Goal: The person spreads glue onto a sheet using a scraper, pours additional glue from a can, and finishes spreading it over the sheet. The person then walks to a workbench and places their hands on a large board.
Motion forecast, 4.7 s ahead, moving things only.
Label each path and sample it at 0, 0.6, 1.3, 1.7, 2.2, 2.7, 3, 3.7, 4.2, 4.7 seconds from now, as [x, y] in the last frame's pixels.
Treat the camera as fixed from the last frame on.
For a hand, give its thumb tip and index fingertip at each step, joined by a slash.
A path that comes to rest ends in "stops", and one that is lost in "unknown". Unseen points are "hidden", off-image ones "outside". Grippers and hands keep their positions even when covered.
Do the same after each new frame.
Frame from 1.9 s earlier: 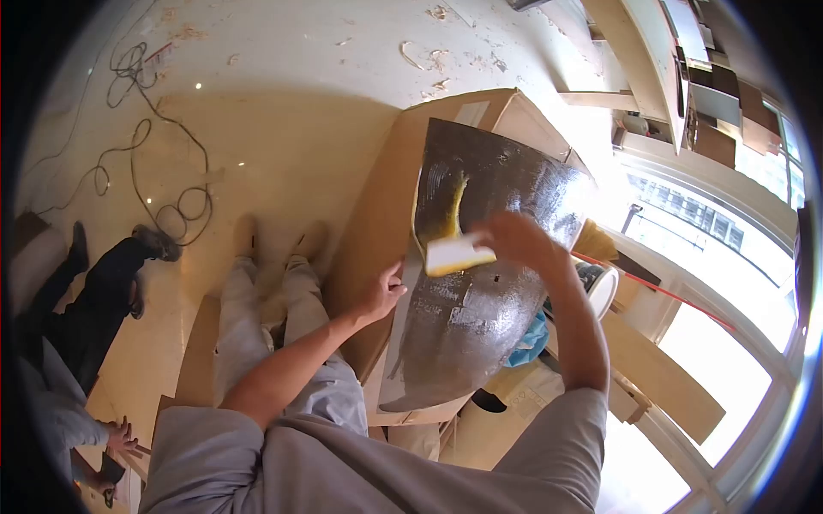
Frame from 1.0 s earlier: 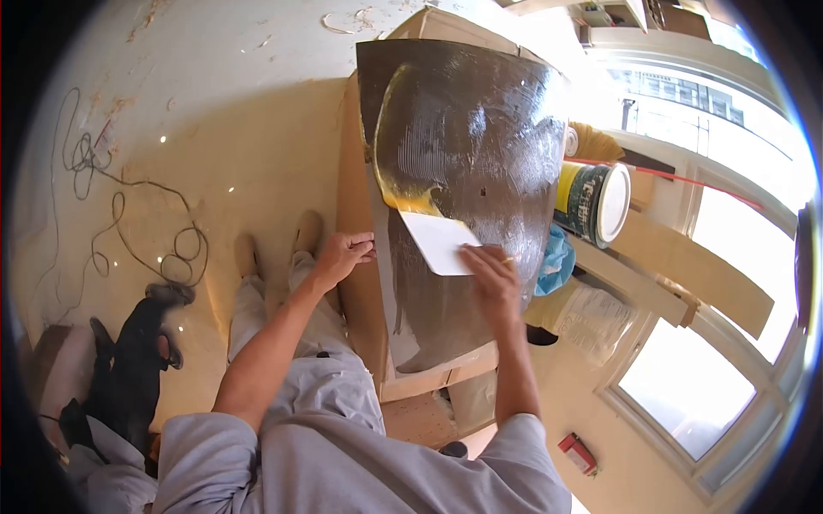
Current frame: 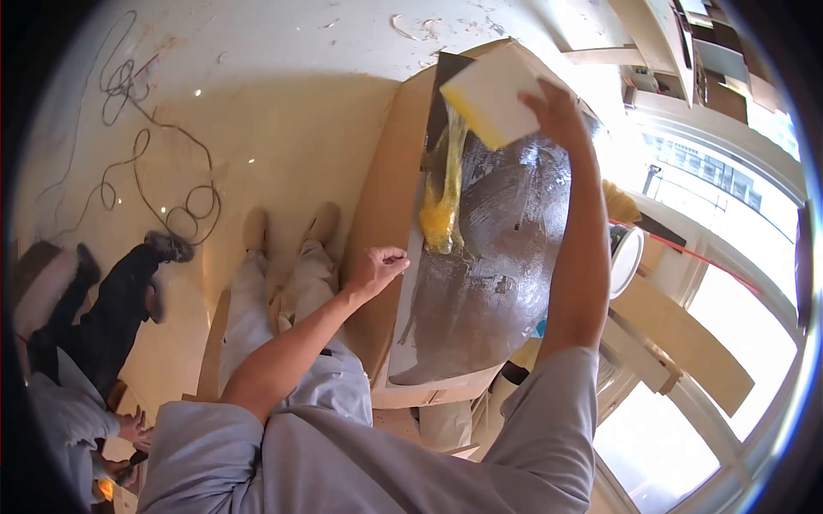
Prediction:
white plastic glue scraper: [495, 95] [478, 253] [454, 56] [489, 65] [388, 66] [448, 154] [530, 86] [504, 156] [493, 251] [471, 289]
dark brown laminate sheet: [486, 231] [491, 214] [471, 229] [479, 225] [463, 235] [472, 234] [488, 221] [490, 236] [496, 237] [498, 233]
left hand: [409, 264]/[406, 261] [405, 265]/[405, 260] [405, 266]/[407, 249] [407, 266]/[409, 249] [405, 264]/[407, 247] [408, 263]/[409, 247] [409, 262]/[411, 246] [405, 276]/[406, 271] [402, 263]/[402, 266] [401, 292]/[397, 298]
right hand: [527, 93]/[532, 88] [523, 285]/[507, 268] [458, 32]/[455, 14] [517, 46]/[516, 25] [403, 68]/[403, 60] [475, 135]/[475, 115] [555, 83]/[560, 74] [534, 156]/[537, 142] [532, 261]/[529, 250] [514, 313]/[498, 299]

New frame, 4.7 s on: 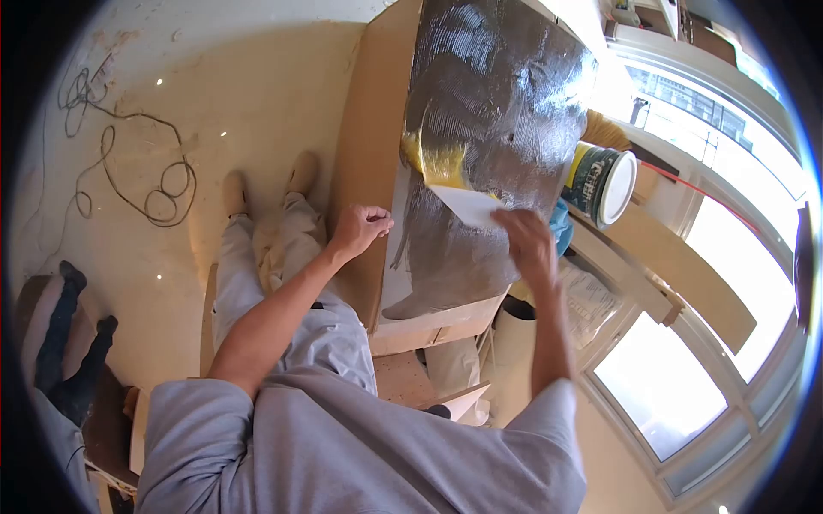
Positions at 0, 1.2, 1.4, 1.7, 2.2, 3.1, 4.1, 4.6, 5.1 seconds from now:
white plastic glue scraper: [467, 206] [472, 43] [431, 130] [449, 253] [484, 148] [464, 182] [396, 224] [383, 222] [466, 141]
dark brown laminate sheet: [489, 148] [474, 157] [479, 163] [485, 171] [475, 191] [462, 172] [401, 185] [411, 184] [488, 147]
left hand: [391, 221]/[387, 228] [391, 225]/[389, 226] [392, 226]/[390, 227] [376, 235]/[378, 236] [385, 257]/[381, 257] [316, 189]/[317, 164] [267, 90]/[290, 69] [397, 20]/[416, 25] [537, 41]/[536, 51]
right hand: [517, 229]/[498, 214] [501, 39]/[504, 27] [458, 113]/[450, 102] [496, 268]/[487, 256] [515, 153]/[521, 138] [483, 201]/[493, 197] [394, 247]/[403, 250] [370, 242]/[371, 251] [456, 158]/[450, 166]

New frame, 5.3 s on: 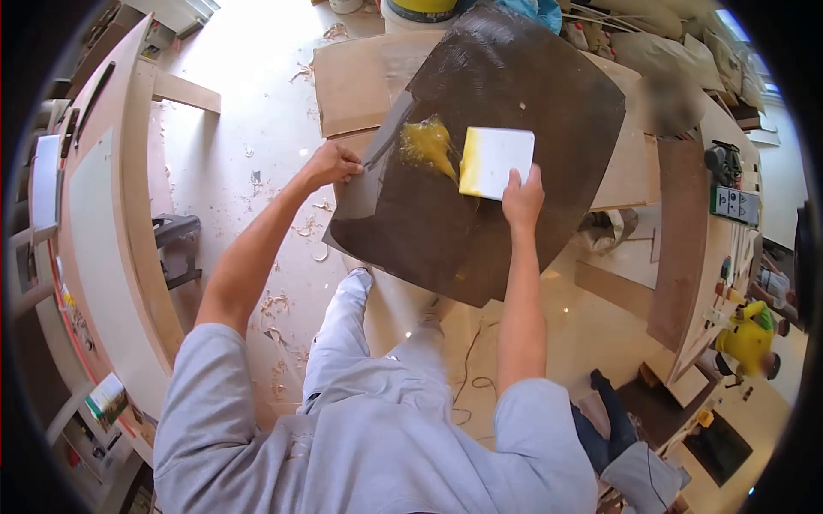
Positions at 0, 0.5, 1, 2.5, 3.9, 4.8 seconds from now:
white plastic glue scraper: [496, 163] [470, 126] [468, 112] [477, 73] [500, 71] [486, 98]
dark brown laminate sheet: [480, 154] [449, 144] [449, 164] [500, 149] [490, 163] [496, 161]
left hand: [359, 168]/[358, 168] [331, 163]/[335, 173] [309, 240]/[322, 237] [366, 227]/[371, 233] [364, 228]/[369, 233] [364, 206]/[370, 212]
right hand: [516, 170]/[522, 168] [492, 126]/[499, 121] [489, 105]/[494, 98] [502, 63]/[503, 56] [516, 63]/[516, 57] [508, 97]/[510, 88]

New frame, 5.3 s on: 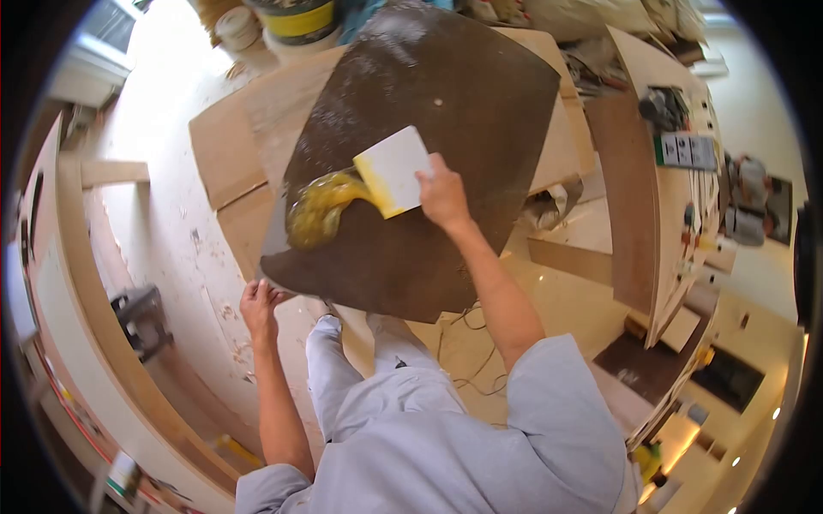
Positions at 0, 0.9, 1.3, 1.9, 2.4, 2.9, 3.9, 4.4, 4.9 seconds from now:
white plastic glue scraper: [393, 171] [329, 127] [289, 136] [371, 137] [293, 134] [266, 152] [267, 121] [248, 145] [246, 134]
dark brown laminate sheet: [414, 167] [370, 148] [373, 149] [361, 183] [358, 189] [366, 197] [342, 192] [355, 179] [347, 191]
left hand: [263, 280]/[266, 283] [252, 210]/[258, 213] [254, 210]/[259, 212] [254, 210]/[262, 212] [253, 210]/[260, 215] [255, 209]/[261, 215] [248, 213]/[256, 206] [259, 199]/[264, 184] [319, 318]/[326, 310]
right hand: [421, 172]/[431, 167] [355, 119]/[363, 113] [318, 117]/[325, 110] [389, 132]/[390, 123] [305, 117]/[308, 107] [287, 128]/[285, 110] [272, 103]/[268, 90] [260, 114]/[251, 100] [244, 110]/[243, 99]

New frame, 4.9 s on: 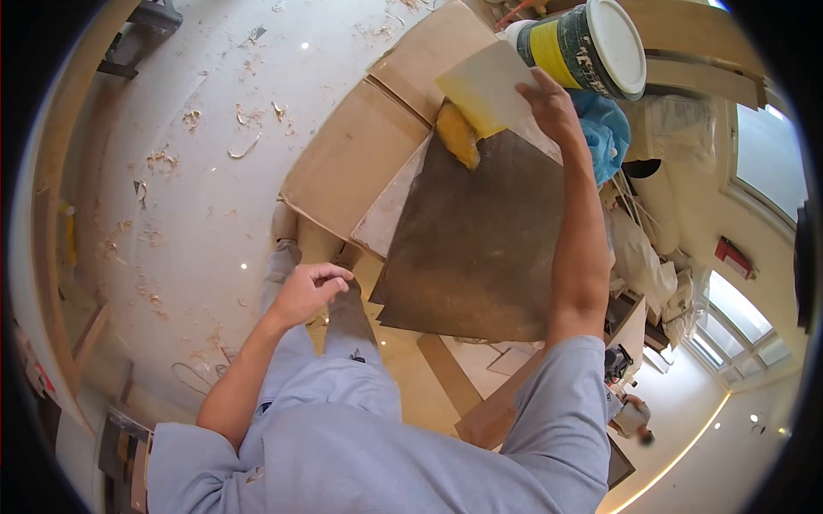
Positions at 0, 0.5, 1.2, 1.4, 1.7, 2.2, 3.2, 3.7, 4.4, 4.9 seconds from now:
white plastic glue scraper: [487, 89] [494, 88] [521, 151] [493, 102] [478, 159] [524, 235] [558, 318] [561, 304] [570, 346] [574, 335]
left hand: [342, 282]/[350, 279] [319, 285]/[327, 276] [425, 102]/[429, 98] [396, 132]/[406, 118] [307, 230]/[312, 212] [346, 275]/[358, 255] [597, 278]/[571, 247] [603, 448]/[611, 442] [618, 426]/[620, 416] [635, 416]/[630, 410]
right hand: [522, 87]/[526, 77] [524, 85]/[529, 73] [549, 159]/[559, 147] [529, 110]/[537, 90] [517, 152]/[512, 132] [559, 262]/[558, 254] [537, 332]/[548, 323] [560, 313]/[561, 297] [577, 341]/[580, 325] [569, 328]/[571, 317]

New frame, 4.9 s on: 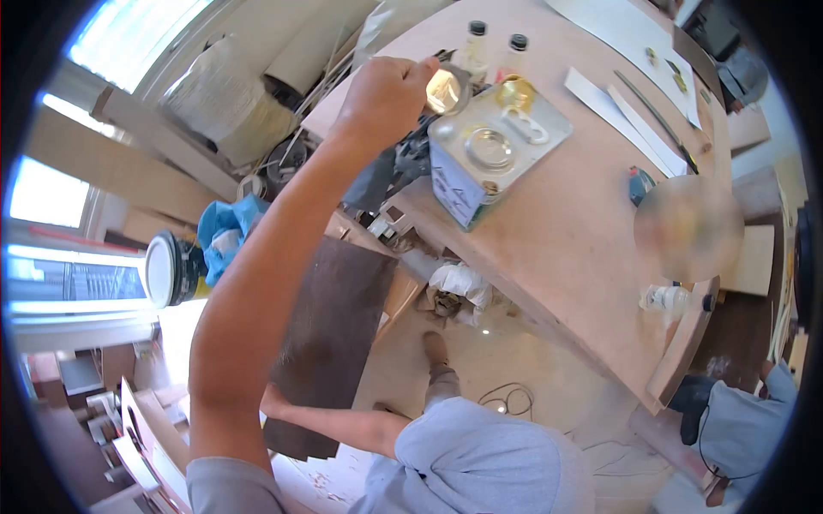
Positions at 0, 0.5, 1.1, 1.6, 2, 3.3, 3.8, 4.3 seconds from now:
white plastic glue scraper: [239, 402] [235, 396] [188, 423] [223, 412] [202, 420] hidden [175, 443] [216, 425]
small round metal lid: [444, 90] [109, 435] [254, 461] [248, 446] stops
left hand: [439, 61]/[427, 97] [103, 451]/[105, 438] [252, 464]/[255, 463] [244, 457]/[249, 456] outside outside outside outside
right hand: [249, 392]/[247, 384] [239, 390]/[237, 382] [188, 421]/[182, 409] [219, 412]/[220, 400] [203, 420]/[202, 414] [160, 433]/[158, 425] [173, 449]/[168, 442] [216, 431]/[216, 423]

